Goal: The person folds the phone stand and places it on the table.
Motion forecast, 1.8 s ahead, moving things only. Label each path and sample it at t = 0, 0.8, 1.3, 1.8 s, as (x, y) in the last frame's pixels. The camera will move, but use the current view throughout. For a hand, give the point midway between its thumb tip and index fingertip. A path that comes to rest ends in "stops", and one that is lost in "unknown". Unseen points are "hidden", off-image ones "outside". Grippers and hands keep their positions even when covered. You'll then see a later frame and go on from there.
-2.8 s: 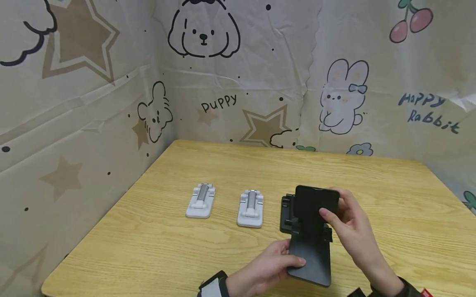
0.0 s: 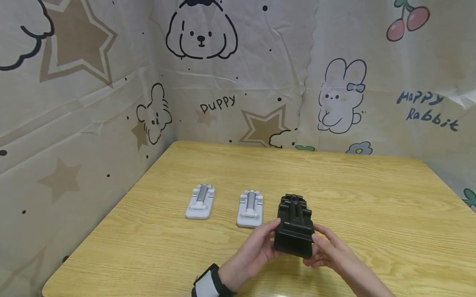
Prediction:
black folding phone stand: (295, 229) (299, 232) (327, 236) hidden
left hand: (278, 217) (285, 226) (311, 233) unknown
right hand: (304, 226) (308, 234) (350, 248) unknown

